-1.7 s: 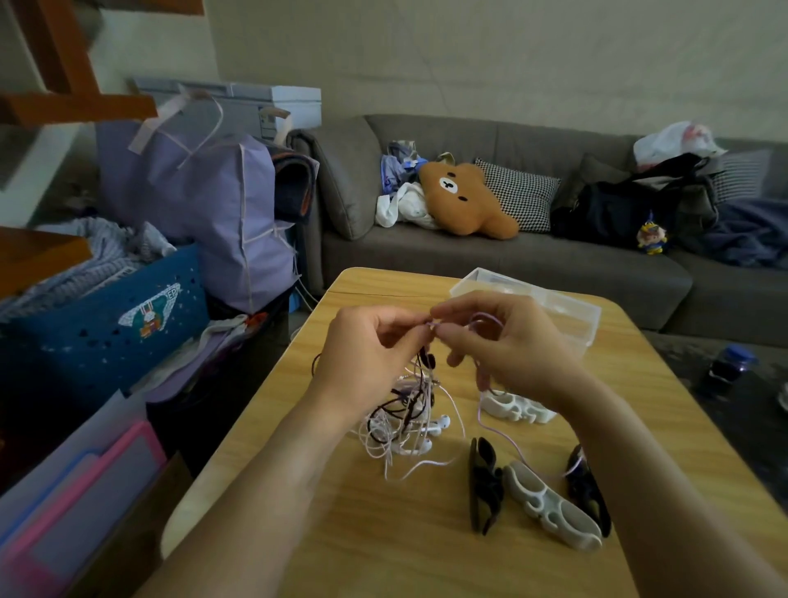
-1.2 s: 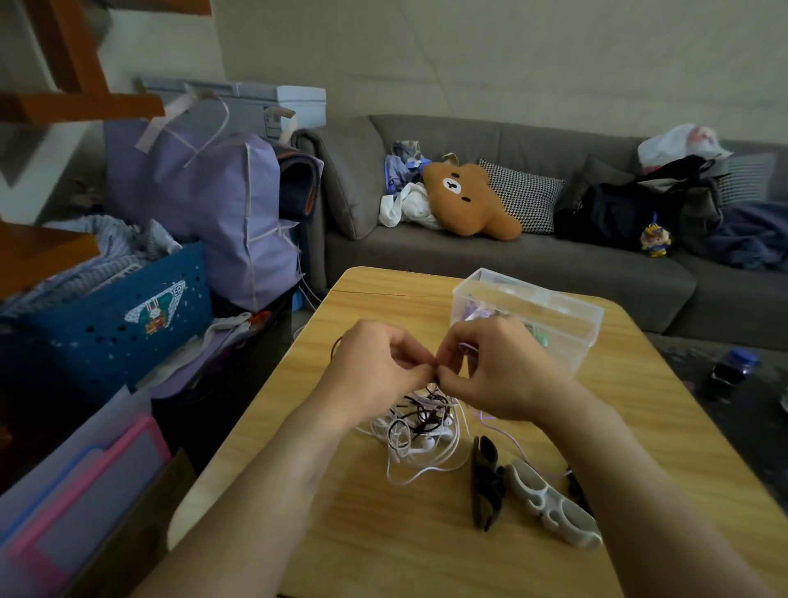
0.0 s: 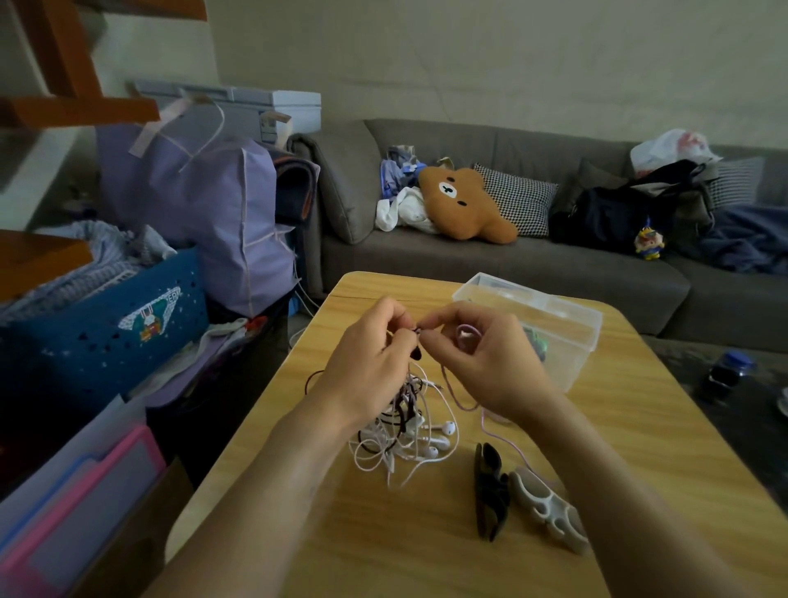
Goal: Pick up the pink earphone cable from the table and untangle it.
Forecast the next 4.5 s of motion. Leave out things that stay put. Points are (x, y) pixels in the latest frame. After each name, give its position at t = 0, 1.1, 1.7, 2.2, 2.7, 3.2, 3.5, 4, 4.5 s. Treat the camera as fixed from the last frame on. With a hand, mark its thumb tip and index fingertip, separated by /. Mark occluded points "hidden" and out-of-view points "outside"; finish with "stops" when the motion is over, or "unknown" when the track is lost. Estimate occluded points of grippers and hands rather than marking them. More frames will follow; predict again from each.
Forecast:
pink earphone cable: (458, 345) (458, 306) (470, 304) (435, 328) (423, 333) (433, 321) (431, 321) (455, 344) (452, 341)
left hand: (412, 328)/(416, 337) (419, 328)/(420, 335) (409, 341)/(414, 344) (406, 301)/(409, 305) (383, 306)/(387, 307) (405, 338)/(383, 286) (407, 345)/(405, 341) (394, 326)/(397, 327) (402, 332)/(394, 316)
right hand: (419, 332)/(421, 333) (464, 292)/(472, 301) (482, 272)/(475, 289) (395, 356)/(402, 358) (397, 364)/(402, 376) (415, 344)/(427, 371) (413, 336)/(424, 364) (420, 353)/(415, 350) (418, 338)/(421, 338)

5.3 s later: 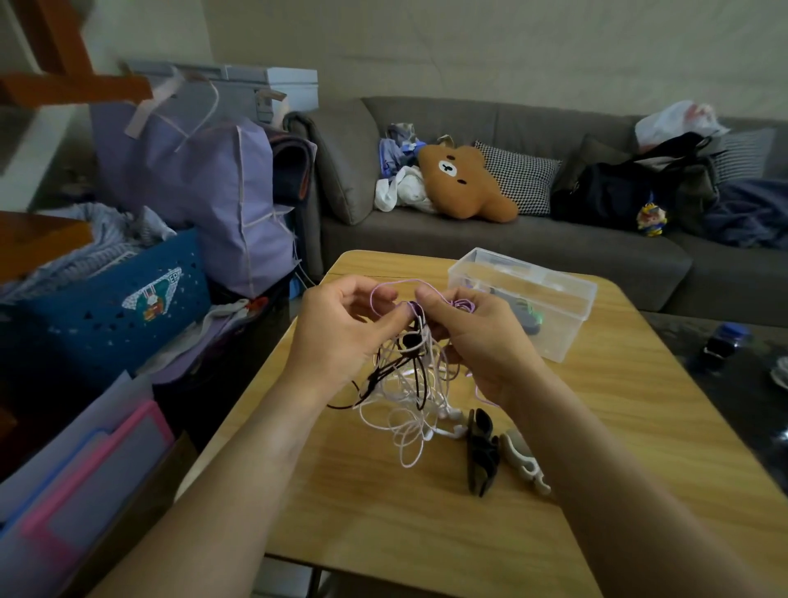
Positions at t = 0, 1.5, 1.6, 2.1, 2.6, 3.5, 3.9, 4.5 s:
pink earphone cable: (446, 303) (443, 316) (442, 315) (475, 287) (477, 297) (471, 309) stops
tangled black and white earphones: (405, 380) (404, 395) (404, 396) (414, 379) (407, 354) (414, 366) (410, 364) (407, 387)
left hand: (410, 309)/(396, 296) (384, 318)/(387, 294) (413, 335)/(419, 315) (401, 317)/(395, 338) (400, 323)/(377, 319) (430, 342)/(408, 323) (421, 327)/(394, 321) (402, 328)/(418, 305)
right hand: (416, 288)/(418, 311) (417, 320)/(408, 326) (420, 317)/(413, 324) (455, 273)/(443, 286) (464, 271)/(463, 262) (471, 274)/(464, 262) (469, 281)/(464, 266) (465, 270)/(459, 257)

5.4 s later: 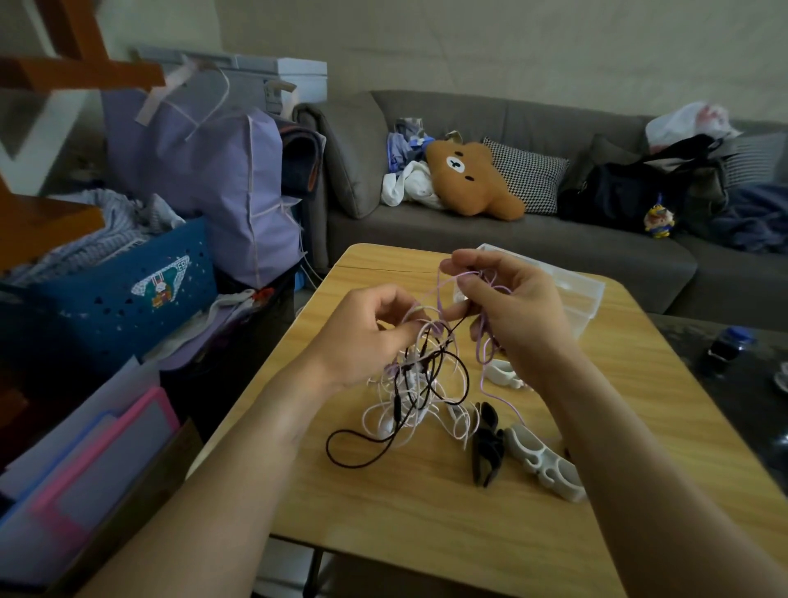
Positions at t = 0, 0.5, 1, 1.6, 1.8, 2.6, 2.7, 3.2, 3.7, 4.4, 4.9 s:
pink earphone cable: (477, 314) (489, 292) (496, 298) (497, 301) (504, 300) (512, 299) (512, 303) (533, 344) (533, 341) (508, 298) (493, 311)
tangled black and white earphones: (415, 388) (429, 391) (440, 388) (442, 396) (439, 393) (438, 395) (433, 390) (382, 362) (379, 361) (399, 386) (401, 386)
left hand: (426, 326)/(425, 322) (460, 346)/(430, 325) (436, 329)/(448, 291) (465, 337)/(456, 342) (445, 330)/(442, 328) (441, 348)/(452, 340) (426, 339)/(436, 331) (347, 309)/(357, 303) (329, 323)/(340, 305) (470, 324)/(467, 307) (465, 311)/(453, 277)
right hand: (464, 279)/(454, 261) (500, 230)/(481, 242) (496, 235)/(472, 262) (498, 230)/(474, 257) (512, 233)/(489, 257) (535, 234)/(521, 245) (534, 250)/(528, 250) (554, 294)/(546, 312) (547, 299)/(549, 315) (530, 265)/(510, 269) (474, 297)/(481, 262)

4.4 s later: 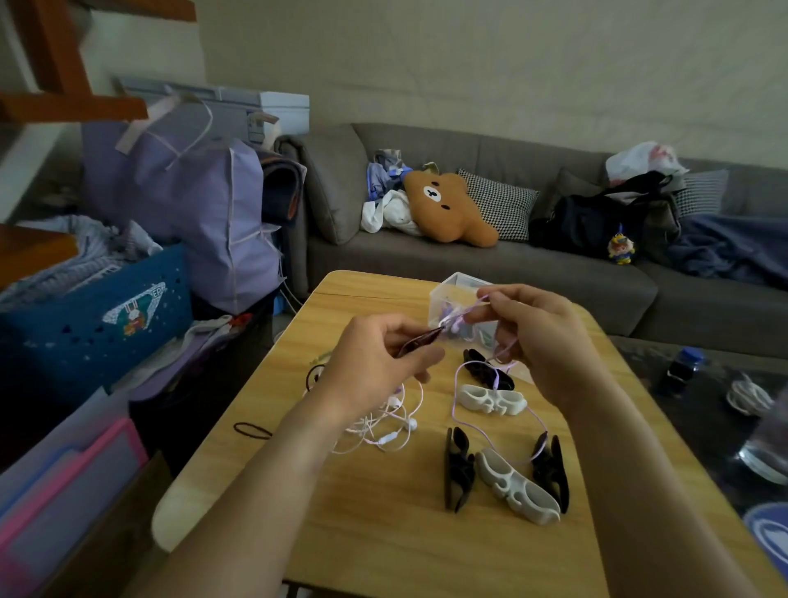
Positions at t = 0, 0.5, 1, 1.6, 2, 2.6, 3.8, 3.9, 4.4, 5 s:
pink earphone cable: (474, 327) (461, 340) (454, 338) (447, 341) (440, 343) (449, 370) (432, 362) (424, 370) (431, 377) (441, 391)
left hand: (440, 352)/(436, 336) (433, 340)/(423, 308) (427, 345)/(429, 334) (412, 325)/(422, 321) (420, 329)/(427, 320) (410, 320)/(413, 311) (412, 336)/(406, 323) (411, 336)/(408, 322) (409, 332)/(416, 322) (409, 343)/(407, 340)
right hand: (494, 296)/(476, 299) (442, 326)/(449, 293) (442, 333)/(439, 331) (434, 348)/(442, 321) (437, 347)/(441, 321) (439, 324)/(429, 328) (419, 341)/(418, 334) (410, 346)/(415, 333) (429, 335)/(421, 337) (416, 336)/(409, 346)

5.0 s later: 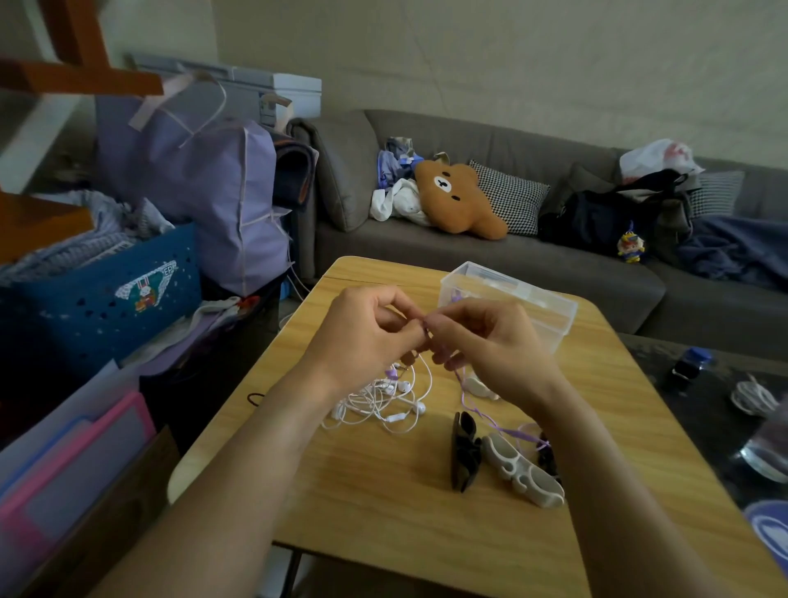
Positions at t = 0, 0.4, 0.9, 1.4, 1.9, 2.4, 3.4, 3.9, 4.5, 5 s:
pink earphone cable: (453, 374) (453, 377) (429, 382) (427, 390) (413, 379) (408, 372) (406, 381) (415, 381) (424, 378) (436, 380)
left hand: (423, 325)/(422, 322) (435, 345)/(427, 342) (409, 332)/(405, 355) (425, 345)/(424, 358) (413, 337)/(422, 346) (402, 326)/(410, 334) (400, 317)/(406, 327) (418, 333)/(417, 321) (409, 325)/(418, 317) (415, 325)/(425, 319)
right hand: (431, 318)/(423, 328) (431, 334)/(428, 354) (412, 333)/(422, 364) (423, 358)/(431, 364) (417, 354)/(431, 354) (426, 342)/(432, 329) (409, 330)/(409, 324) (437, 329)/(440, 331) (438, 327)/(433, 327) (434, 333)/(443, 333)

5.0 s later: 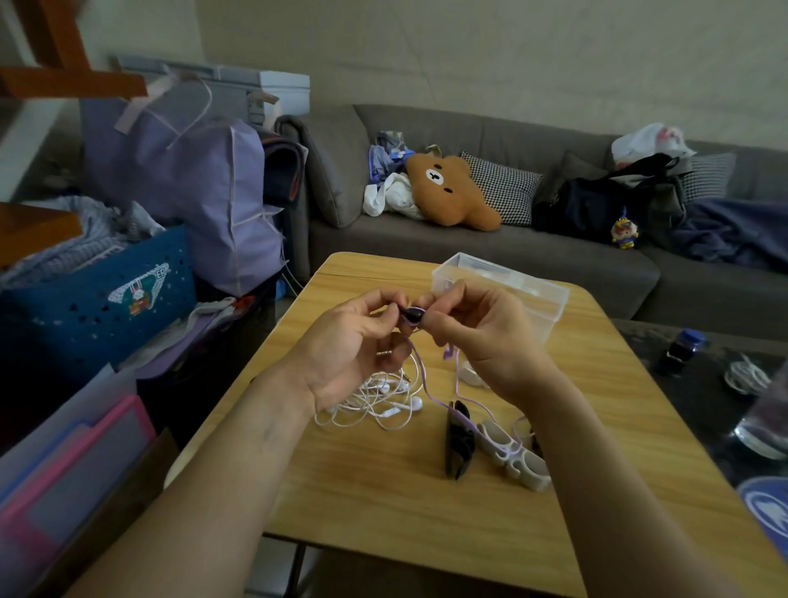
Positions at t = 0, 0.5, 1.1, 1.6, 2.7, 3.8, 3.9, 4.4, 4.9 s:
pink earphone cable: (426, 370) (425, 373) (422, 367) (418, 375) (413, 396) (408, 377) stops
left hand: (404, 316)/(413, 310) (397, 301)/(404, 297) (420, 331)/(408, 314) (410, 338)/(411, 334) (400, 333)/(405, 354) (428, 322)/(416, 325) (415, 321)/(410, 325) (410, 321)/(409, 319) (416, 342)/(418, 322)
right hand: (422, 323)/(431, 323) (432, 296)/(431, 305) (417, 341)/(418, 308) (414, 342)/(412, 334) (399, 340)/(401, 337) (440, 317)/(432, 325) (436, 324)/(430, 332) (444, 319)/(444, 302) (443, 306)/(428, 299)

